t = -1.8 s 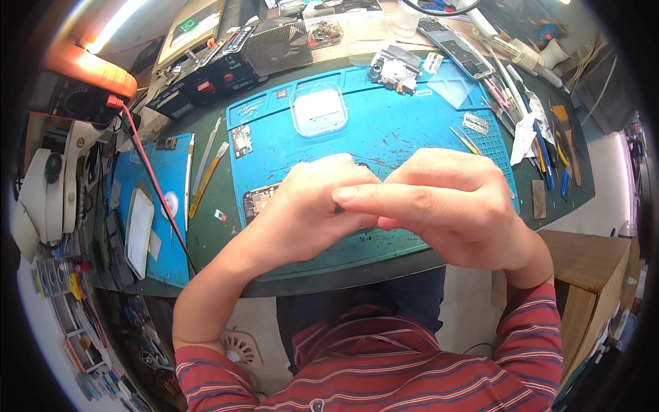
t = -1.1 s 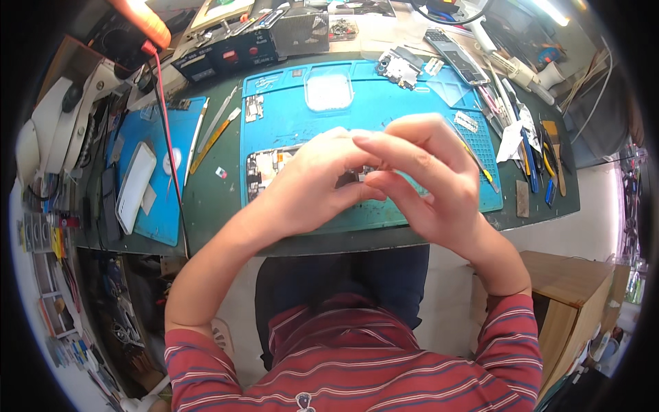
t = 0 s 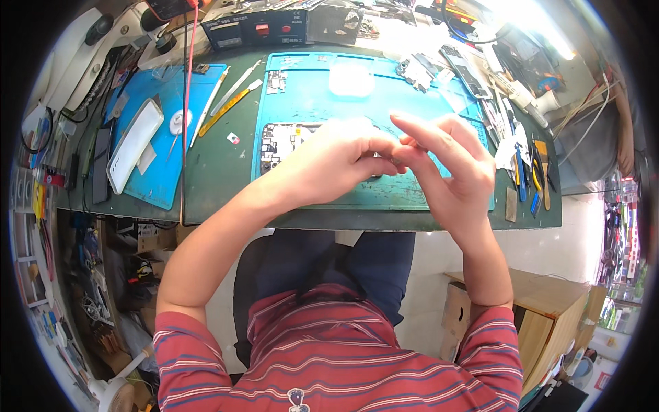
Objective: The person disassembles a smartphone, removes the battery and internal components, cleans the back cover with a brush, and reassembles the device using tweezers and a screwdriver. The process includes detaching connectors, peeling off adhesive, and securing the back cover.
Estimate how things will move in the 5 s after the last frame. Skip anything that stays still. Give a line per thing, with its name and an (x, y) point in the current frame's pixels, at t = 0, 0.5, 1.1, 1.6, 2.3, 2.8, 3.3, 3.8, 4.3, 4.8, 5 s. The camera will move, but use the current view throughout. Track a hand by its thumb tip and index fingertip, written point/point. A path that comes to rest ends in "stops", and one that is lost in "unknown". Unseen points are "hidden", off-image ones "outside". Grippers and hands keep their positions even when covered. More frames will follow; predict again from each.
precision screwdriver: (399, 157) (381, 162) (379, 161) (379, 148) (381, 150) (361, 135) (374, 134) (328, 146) (322, 153) (318, 162) (331, 169)
left hand: (396, 182)/(394, 159) (397, 173)/(402, 146) (405, 168)/(407, 138) (402, 168)/(402, 131) (350, 85)/(356, 77) (376, 174)/(386, 154) (392, 178)/(388, 156) (384, 180)/(386, 157) (387, 178)/(387, 156) (385, 173)/(380, 155) (393, 174)/(384, 151)
right hand: (407, 151)/(394, 111) (396, 156)/(393, 111) (405, 150)/(398, 99) (399, 144)/(396, 93) (400, 146)/(404, 93) (394, 153)/(381, 110) (394, 147)/(384, 105) (388, 149)/(372, 109) (387, 155)/(377, 109) (389, 148)/(374, 98) (395, 144)/(378, 96)

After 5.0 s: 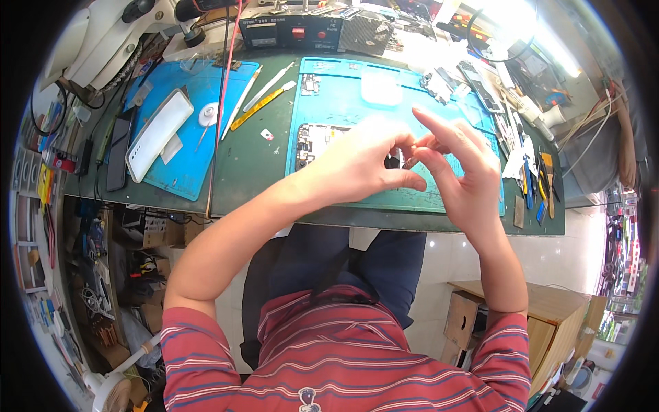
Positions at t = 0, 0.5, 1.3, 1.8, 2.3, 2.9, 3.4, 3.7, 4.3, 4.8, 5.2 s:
opened smartphone: (324, 144) (324, 144) (324, 144) (324, 144) (324, 144) (324, 144) (365, 155) (399, 131) (420, 160) (409, 149) (409, 149)
precision screwdriver: (414, 159) (419, 156) (421, 149) (429, 156) (474, 133) (496, 135) (501, 143) stops
metal tweezers with yellow grip: hidden hidden (499, 175) (499, 175) (499, 175) (499, 175) (509, 150) (494, 151) (449, 133) (412, 141) (413, 137)
black phone speaker module: (398, 155) (398, 155) (398, 155) (398, 155) (398, 155) (398, 155) (393, 159) (375, 84) (377, 147) (372, 142) (372, 142)
left hand: (418, 178)/(409, 157) (418, 181)/(406, 164) (405, 176)/(407, 146) (388, 181)/(391, 161) (367, 102)/(364, 96) (375, 130)/(361, 107) (361, 158)/(351, 140) (367, 117)/(371, 97) (334, 177)/(346, 150) (353, 145)/(392, 119) (349, 148)/(371, 141)
right hand: (424, 151)/(414, 106) (418, 162)/(410, 110) (430, 150)/(411, 104) (432, 151)/(432, 101) (483, 124)/(502, 83) (488, 144)/(493, 127) (479, 151)/(481, 142) (444, 150)/(438, 142) (413, 143)/(419, 129) (390, 157)/(396, 149) (392, 157)/(398, 146)

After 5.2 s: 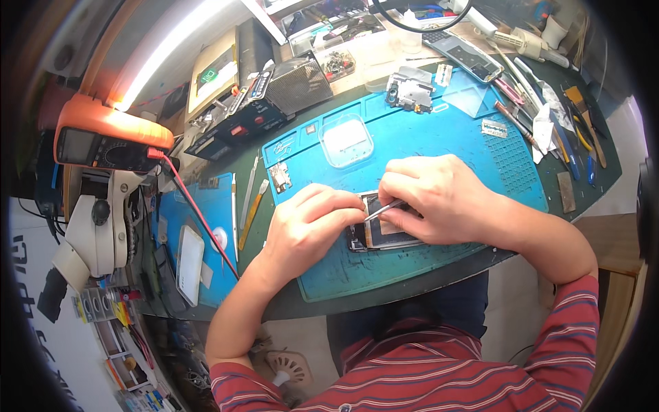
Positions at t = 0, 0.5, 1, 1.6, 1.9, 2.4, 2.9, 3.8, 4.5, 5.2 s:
precision screwdriver: (516, 124) (516, 124) (516, 124) (516, 124) (516, 124) (516, 124) (516, 124) (547, 92) (363, 217) (330, 236)
metal tweezers with yellow grip: (389, 207) (384, 210) (382, 219) (378, 229) (377, 229) (377, 230) (385, 231) (475, 164) stops
left hand: (346, 222)/(361, 209) (331, 219)/(348, 215) (340, 230)/(361, 219) (334, 238)/(346, 229) (330, 239)/(345, 230) (347, 257)/(347, 214) (354, 261)/(344, 189) (351, 222)/(341, 187) (343, 232)/(367, 222) (371, 238)/(375, 219)
right hand: (391, 214)/(393, 199) (385, 216)/(395, 206) (386, 227)/(396, 214) (383, 234)/(394, 222) (383, 233)/(393, 222) (389, 234)/(390, 220) (395, 235)/(399, 222) (535, 95)/(537, 73) (376, 203)/(342, 179) (364, 237)/(312, 224)

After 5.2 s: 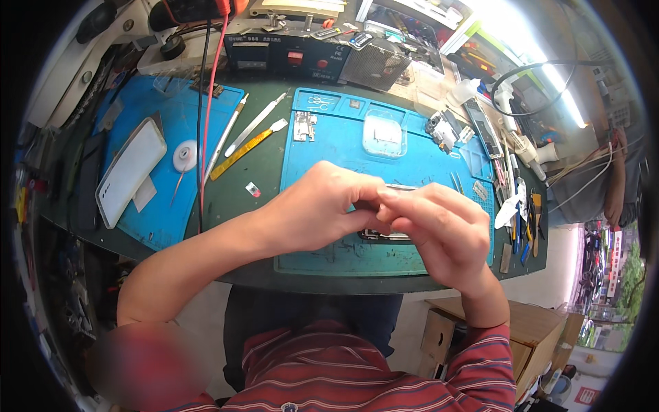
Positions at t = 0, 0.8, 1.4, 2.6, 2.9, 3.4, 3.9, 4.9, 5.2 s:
precision screwdriver: (379, 208) (390, 213) (397, 211) (400, 206) (403, 206) (489, 185) (485, 215) (504, 217) (512, 218)
metal tweezers with yellow grip: (466, 208) (466, 208) (466, 208) (466, 208) (466, 208) (466, 208) (466, 208) (432, 185) (439, 180)
left hand: (375, 228)/(389, 212) (381, 238)/(386, 211) (380, 225)/(377, 203) (384, 226)/(392, 190) (384, 230)/(385, 190) (374, 163)/(374, 152) (368, 181)/(409, 179) (362, 215)/(393, 213) (340, 205)/(364, 211)
right hand: (391, 223)/(378, 190) (405, 203)/(383, 167) (384, 214)/(380, 169) (392, 206)/(384, 153) (395, 201)/(384, 152) (491, 173)/(522, 127) (472, 209)/(477, 188) (440, 192)/(440, 185) (439, 190)/(441, 178)

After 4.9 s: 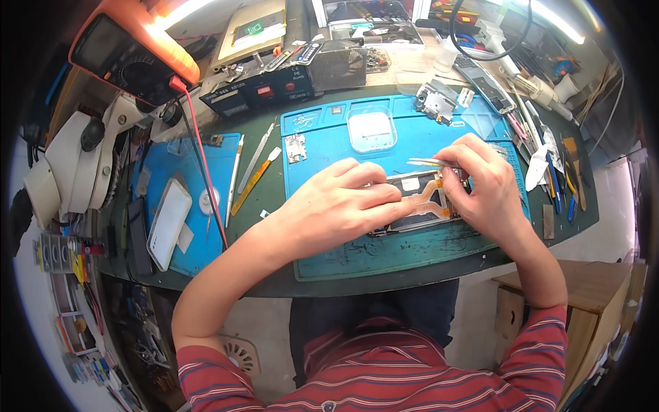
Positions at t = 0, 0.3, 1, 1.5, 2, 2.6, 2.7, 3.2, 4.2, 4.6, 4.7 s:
opened smartphone: (414, 201) (414, 201) (414, 201) (414, 201) (414, 201) (404, 192) (405, 186) (366, 174) (334, 148) (331, 153) (329, 153)
metal tweezers with yellow grip: (438, 164) (441, 158) (344, 196) (342, 173) (432, 72) (431, 118) (423, 146) (367, 147) (360, 250) (363, 245) (365, 244)
black phone speaker module: (371, 206) (369, 205) (340, 204) (339, 197) (409, 88) (445, 99) stops
left hand: (370, 213)/(400, 205) (347, 208)/(368, 210) (314, 216)/(329, 214) (340, 231)/(327, 148) (348, 235)/(335, 147) (350, 226)/(345, 152) (352, 226)/(345, 148) (334, 137)/(386, 162) (303, 123)/(369, 126) (301, 121)/(366, 125) (298, 121)/(362, 123)
right hand: (449, 169)/(446, 162) (445, 168)/(442, 155) (348, 205)/(329, 175) (343, 196)/(340, 176) (417, 94)/(427, 64) (422, 135)/(424, 116) (411, 162)/(406, 144) (379, 159)/(373, 140) (366, 224)/(359, 218) (361, 221)/(354, 213) (361, 220)/(351, 208)

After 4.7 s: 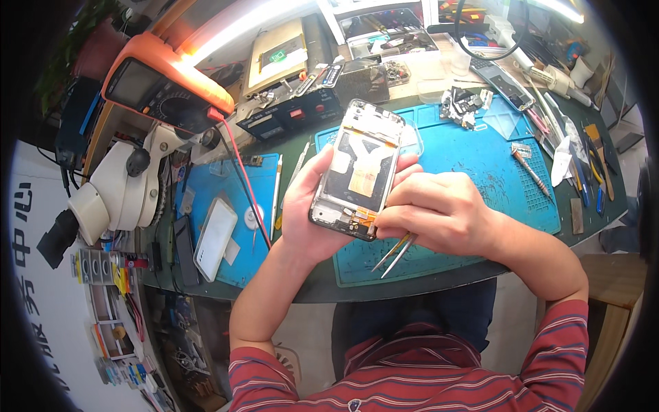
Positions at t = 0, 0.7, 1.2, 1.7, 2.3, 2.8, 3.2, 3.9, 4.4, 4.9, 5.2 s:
opened smartphone: (358, 170) (349, 163) (358, 168) (373, 178) (363, 171) (353, 165) (343, 163) (366, 174) (406, 222) stops
metal tweezers with yellow grip: (397, 251) (419, 290) (413, 261) (401, 263) (406, 263) (416, 277) (415, 275) (502, 172) (535, 172) stops
left hand: (327, 142)/(388, 138) (308, 141)/(380, 131) (327, 144)/(387, 141) (352, 157)/(397, 158) unknown
right hand: (393, 229)/(382, 219) (403, 252)/(380, 250) (397, 232)/(383, 225) (398, 233)/(397, 231) (400, 231)/(388, 228) (404, 234)/(389, 234) (409, 233)/(392, 231) (503, 184)/(506, 172) (570, 152)/(571, 151) (546, 128)/(551, 127) (565, 120)/(568, 120)

